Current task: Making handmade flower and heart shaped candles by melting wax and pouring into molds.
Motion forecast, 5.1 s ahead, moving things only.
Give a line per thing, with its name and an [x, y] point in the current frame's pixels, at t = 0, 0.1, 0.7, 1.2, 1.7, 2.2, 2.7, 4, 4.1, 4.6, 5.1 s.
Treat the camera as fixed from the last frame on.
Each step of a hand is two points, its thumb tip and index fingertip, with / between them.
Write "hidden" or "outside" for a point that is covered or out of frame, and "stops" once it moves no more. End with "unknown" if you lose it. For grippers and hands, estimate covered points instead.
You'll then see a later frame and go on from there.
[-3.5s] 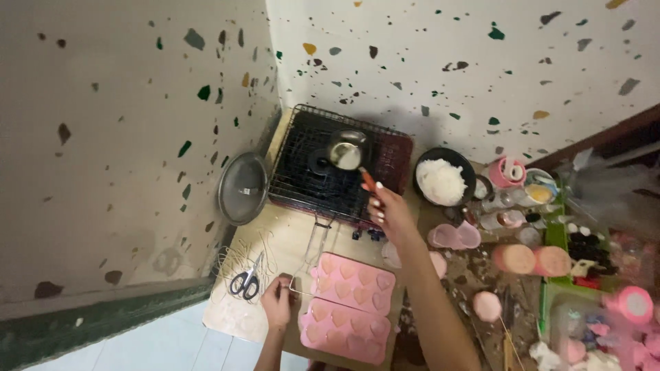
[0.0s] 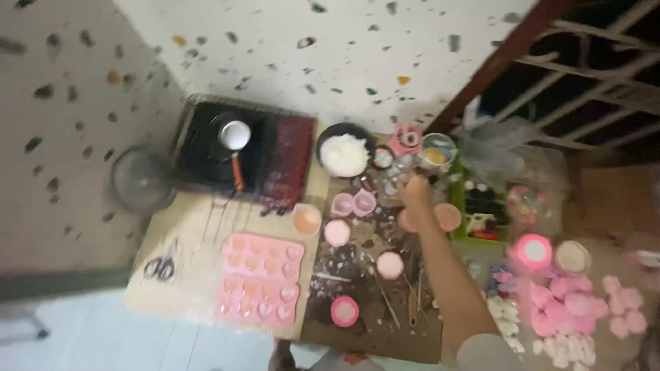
small clear flip-cap bottle: [404, 180] [408, 176] [418, 268] [437, 289] [384, 264] [340, 217] [328, 207] [362, 235] [387, 195] [412, 174] hidden
right hand: [397, 180]/[411, 164] [398, 178]/[412, 168] [434, 279]/[423, 253] [457, 280]/[448, 271] [385, 295]/[389, 257] [345, 225]/[340, 207] [338, 213]/[334, 204] [362, 238]/[368, 217] [376, 207]/[387, 198] [408, 191]/[415, 186] [394, 303]/[395, 294]

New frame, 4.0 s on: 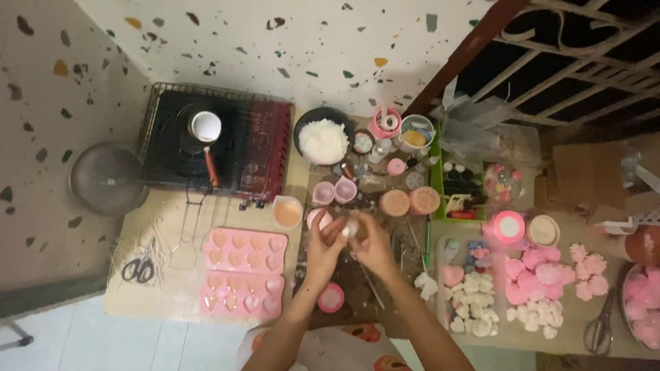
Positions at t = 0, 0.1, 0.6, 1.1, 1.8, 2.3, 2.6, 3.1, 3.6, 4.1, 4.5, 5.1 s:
small clear flip-cap bottle: [352, 230] [378, 188] [403, 164] hidden hidden hidden hidden hidden hidden hidden hidden hidden
translucent plastic pouring cup: [288, 212] [288, 212] [294, 210] [307, 214] [340, 262] [351, 273] [353, 270] [355, 259] [363, 257] [369, 258] [373, 257] [375, 255]
small metal spoon: hidden hidden hidden hidden [350, 279] [359, 287] [356, 289] [362, 269] [372, 274] [372, 278] [376, 273] [385, 262]
left hand: [343, 233]/[324, 210] [330, 238]/[316, 221] [304, 222]/[280, 206] [315, 224]/[293, 202] [341, 281]/[322, 237] [354, 288]/[338, 244] [354, 286]/[341, 241] [360, 273]/[341, 231] [360, 272]/[343, 224] [364, 265]/[349, 224] [362, 260]/[351, 224] [365, 259]/[351, 221]
right hand: [352, 232]/[358, 211] [367, 199]/[378, 190] [399, 182]/[407, 177] [384, 293]/[385, 284] [384, 311]/[381, 292] [366, 298]/[365, 288] [365, 293]/[363, 285] [366, 283]/[367, 276] [375, 288]/[374, 279] [382, 285]/[380, 277] [389, 280]/[387, 270] [393, 275]/[392, 264]

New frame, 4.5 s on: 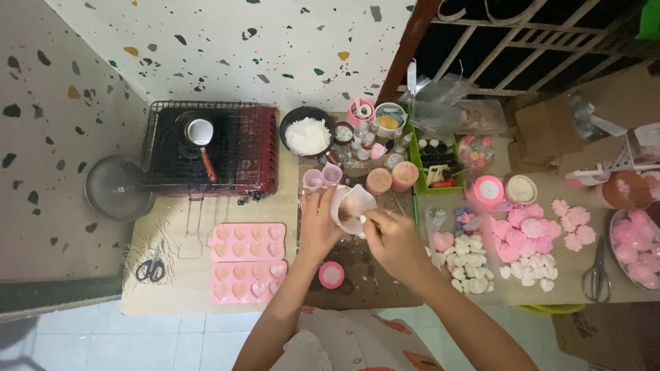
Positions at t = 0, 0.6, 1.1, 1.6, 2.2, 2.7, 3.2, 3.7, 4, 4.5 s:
small metal spoon: [356, 215] [364, 206] [362, 213] [360, 215] [364, 205] [358, 212] [356, 213] [351, 210] [355, 202] [351, 213]

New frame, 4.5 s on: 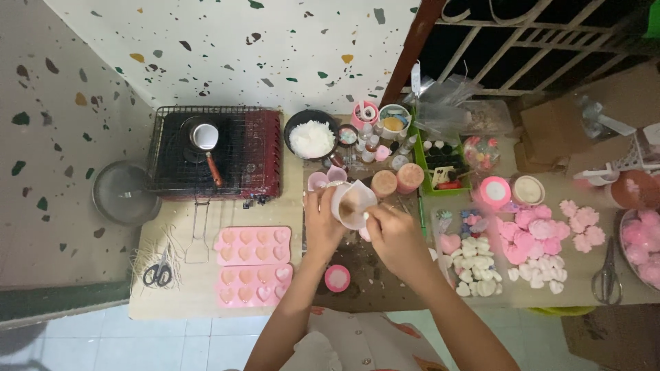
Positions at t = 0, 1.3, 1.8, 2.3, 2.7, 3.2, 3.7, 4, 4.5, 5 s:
translucent plastic pouring cup: [355, 205] [357, 215] [358, 218] [361, 219] [362, 220] [364, 219] [362, 218] [361, 217] [357, 213] [357, 211]
white cup with ribbed rim: [337, 199] hidden hidden hidden hidden [346, 213] [342, 207] [342, 203] [339, 200] [338, 198]
small metal spoon: [358, 212] [364, 216] [360, 232] [355, 237] [361, 233] [364, 229] [362, 224] [365, 217] [365, 215] [367, 208]
left hand: [350, 214]/[334, 186] [354, 242]/[348, 197] [358, 241]/[349, 198] [358, 242]/[349, 199] [358, 238]/[350, 198] [359, 237]/[350, 198] [350, 234]/[348, 196] [345, 227]/[342, 195] [345, 218]/[336, 192] [344, 216]/[334, 190]
right hand: [368, 215]/[366, 208] [368, 244]/[367, 237] [368, 254]/[365, 240] [366, 253]/[368, 244] [369, 248]/[368, 238] [376, 233]/[375, 226] [375, 229]/[372, 223] [376, 225]/[373, 216] stops

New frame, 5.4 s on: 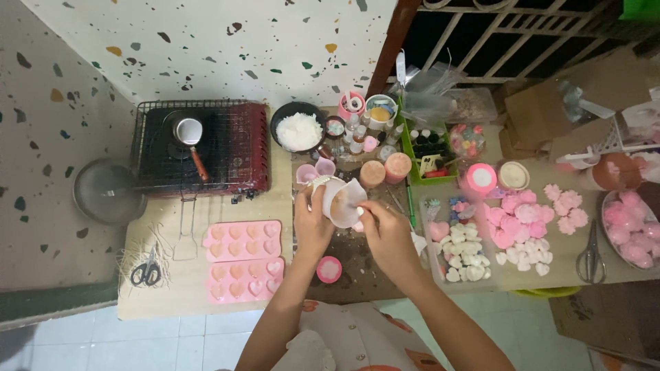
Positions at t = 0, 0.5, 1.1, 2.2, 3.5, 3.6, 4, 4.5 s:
translucent plastic pouring cup: [346, 204] [346, 204] [348, 204] [358, 207] [347, 215] [350, 223] [362, 235] [351, 229]
white cup with ribbed rim: [326, 193] [327, 192] [330, 199] [340, 199] [343, 217] [346, 226] [348, 224] [332, 241]
small metal spoon: [355, 208] [358, 199] [353, 213] [366, 211] [407, 222] hidden hidden hidden
left hand: [332, 209]/[322, 184] [333, 209]/[322, 183] [347, 219]/[333, 186] [351, 223]/[340, 187] [354, 235]/[336, 203] [359, 239]/[339, 208] [361, 239]/[334, 218] [352, 241]/[310, 236]
right hand: [366, 214]/[361, 206] [366, 214]/[362, 205] [356, 229]/[356, 222] [375, 218]/[369, 210] [410, 242]/[409, 230] [401, 243]/[400, 231] [395, 246]/[397, 231] [351, 251]/[359, 239]

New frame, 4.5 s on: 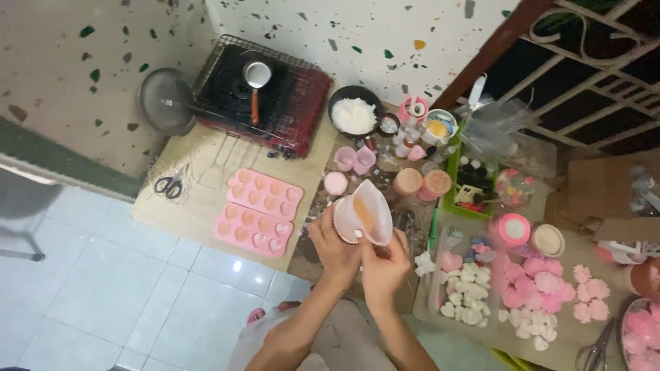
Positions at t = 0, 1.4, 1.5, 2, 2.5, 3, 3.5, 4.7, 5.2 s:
translucent plastic pouring cup: [370, 214] [290, 240] [286, 241] [283, 243] [283, 243] [285, 241] [284, 252] [280, 253] [289, 251]
white cup with ribbed rim: [346, 220] [244, 287] stops
left hand: [364, 228]/[328, 206] [260, 293]/[220, 278] [261, 293]/[221, 277] [262, 295]/[221, 278] stops
right hand: [362, 233]/[373, 226] [305, 237]/[301, 228] [301, 238]/[295, 227] [293, 239]/[288, 229] [293, 240]/[286, 228] [298, 237]/[294, 230] [297, 250]/[291, 239] [291, 253]/[281, 241] [307, 248]/[301, 237]

